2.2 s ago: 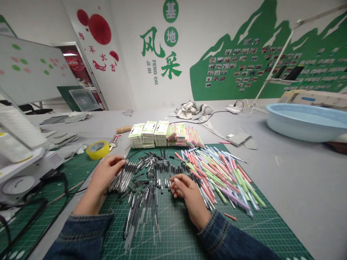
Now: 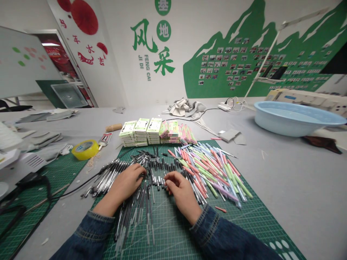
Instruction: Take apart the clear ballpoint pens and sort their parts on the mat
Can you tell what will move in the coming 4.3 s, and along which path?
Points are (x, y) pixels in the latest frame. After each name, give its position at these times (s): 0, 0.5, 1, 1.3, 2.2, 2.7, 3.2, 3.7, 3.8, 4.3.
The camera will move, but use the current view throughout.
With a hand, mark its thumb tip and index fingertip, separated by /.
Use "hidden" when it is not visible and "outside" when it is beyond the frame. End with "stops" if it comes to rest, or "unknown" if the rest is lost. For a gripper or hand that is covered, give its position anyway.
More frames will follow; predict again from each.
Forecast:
left hand: (142, 177)/(146, 176) (148, 182)/(144, 185) (146, 174)/(145, 178) (147, 173)/(147, 177) (148, 171)/(146, 175) (148, 170)/(146, 175) (151, 177)/(151, 176) (152, 175)/(151, 175) (151, 174)/(150, 174) (137, 164)/(137, 162)
right hand: (168, 181)/(165, 180) (167, 184)/(160, 180) (162, 190)/(159, 186) (157, 197)/(158, 177) (165, 191)/(162, 190) (165, 193)/(163, 191) (170, 193)/(164, 188) (171, 192)/(165, 189) (171, 193)/(164, 190) (167, 194)/(160, 187)

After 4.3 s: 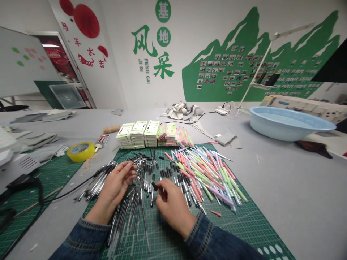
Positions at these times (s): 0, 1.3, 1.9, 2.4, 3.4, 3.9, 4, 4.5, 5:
thin pen refill: (136, 168) (128, 164) (143, 177) (150, 186) hidden hidden hidden hidden hidden
left hand: (133, 166)/(133, 164) (124, 162)/(124, 161) (144, 177)/(145, 176) (152, 187)/(153, 188) (135, 179)/(140, 177) (138, 178)/(139, 178) (138, 176)/(139, 174) (150, 175)/(151, 172) (154, 179)/(156, 176)
right hand: (162, 197)/(156, 190) (160, 201)/(152, 194) (154, 192)/(151, 191) (153, 190)/(154, 195) (158, 184)/(156, 189) (158, 184)/(156, 189) (158, 184)/(156, 188) (156, 188)/(155, 186) (154, 190)/(156, 185)

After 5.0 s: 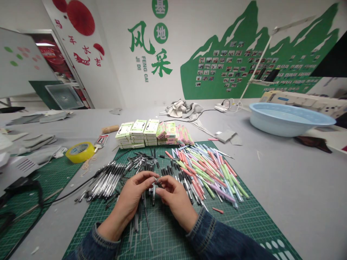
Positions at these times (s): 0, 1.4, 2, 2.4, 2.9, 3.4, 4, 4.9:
clear ballpoint pen with black grip: (160, 186) (160, 189) (159, 189) (158, 187) (156, 183) (105, 175) (108, 175) hidden
left hand: (155, 179)/(157, 176) (154, 180)/(157, 177) (154, 180)/(157, 178) (155, 182)/(160, 179) (154, 178)/(158, 172) (109, 172)/(107, 173) (112, 174)/(109, 175) (147, 180)/(150, 171)
right hand: (156, 189)/(158, 185) (156, 189)/(159, 190) (158, 186)/(155, 193) (158, 185)/(154, 191) (156, 186)/(152, 194) (160, 184)/(158, 185) (161, 185)/(159, 185) (158, 195)/(154, 181)

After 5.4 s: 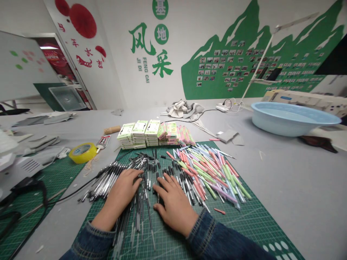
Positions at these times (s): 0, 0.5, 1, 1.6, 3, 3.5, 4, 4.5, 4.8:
clear ballpoint pen with black grip: hidden hidden hidden (162, 184) (159, 192) (155, 187) (156, 189) (161, 186) (161, 184)
thin pen refill: hidden hidden hidden (134, 177) (135, 169) (144, 171) (151, 181) hidden hidden
left hand: (142, 178)/(145, 172) (148, 178)/(150, 172) (147, 179)/(147, 179) (144, 174)/(142, 171) (141, 174)/(142, 171) (147, 178)/(150, 175) (150, 179)/(153, 177) (130, 173)/(132, 173) (129, 175)/(131, 175)
right hand: (155, 207)/(153, 187) (158, 203)/(155, 186) (163, 197)/(158, 194) (168, 197)/(160, 196) (160, 196)/(157, 198) (157, 196)/(156, 198) (156, 195)/(155, 193) (158, 189)/(158, 188) (159, 189)/(159, 188)

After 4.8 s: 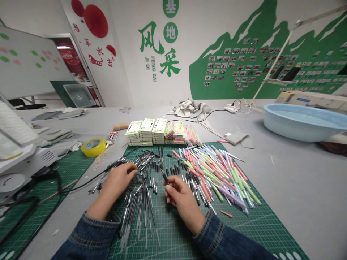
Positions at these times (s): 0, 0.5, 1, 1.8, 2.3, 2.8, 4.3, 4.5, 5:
clear ballpoint pen with black grip: (168, 182) (167, 183) (167, 182) (167, 184) (166, 184) (166, 185) (165, 186) (165, 188) (142, 172)
left hand: (136, 171)/(138, 171) (142, 173)/(142, 174) (142, 171)/(142, 173) (159, 172)/(160, 170) (160, 174)/(161, 172) (161, 176)/(162, 173) (159, 174)/(162, 172) (160, 176)/(161, 175) (139, 162)/(142, 158)
right hand: (166, 186)/(166, 185) (166, 186)/(165, 185) (166, 187)/(165, 186) (166, 188)/(165, 186) (165, 185)/(165, 188) (164, 187)/(165, 188) (166, 184)/(161, 194) (166, 184)/(161, 194) (167, 181)/(163, 186)

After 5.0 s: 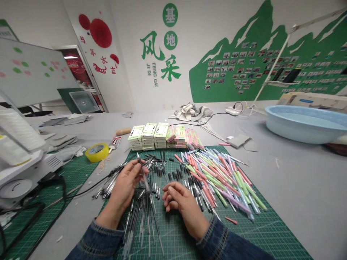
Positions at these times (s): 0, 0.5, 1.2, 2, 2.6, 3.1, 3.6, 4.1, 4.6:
clear ballpoint pen with black grip: (144, 177) (122, 171) hidden hidden hidden hidden hidden hidden hidden
bunch of pen refills: (142, 218) (142, 218) (142, 218) (142, 218) (144, 214) (148, 217) (157, 212) (157, 202) (156, 209)
left hand: (142, 167)/(145, 163) (123, 171)/(123, 165) (143, 174)/(144, 173) (148, 185)/(153, 179) (133, 228)/(129, 201) (149, 224)/(143, 198) (161, 231)/(162, 199) (170, 240)/(184, 217) (158, 181)/(163, 180)
right hand: (170, 186)/(166, 191) (172, 186)/(169, 190) (171, 187)/(170, 189) (172, 187)/(171, 188) (164, 207)/(157, 193) (154, 237)/(149, 204) (170, 199)/(160, 189) (179, 187)/(171, 184) (176, 187)/(171, 183)

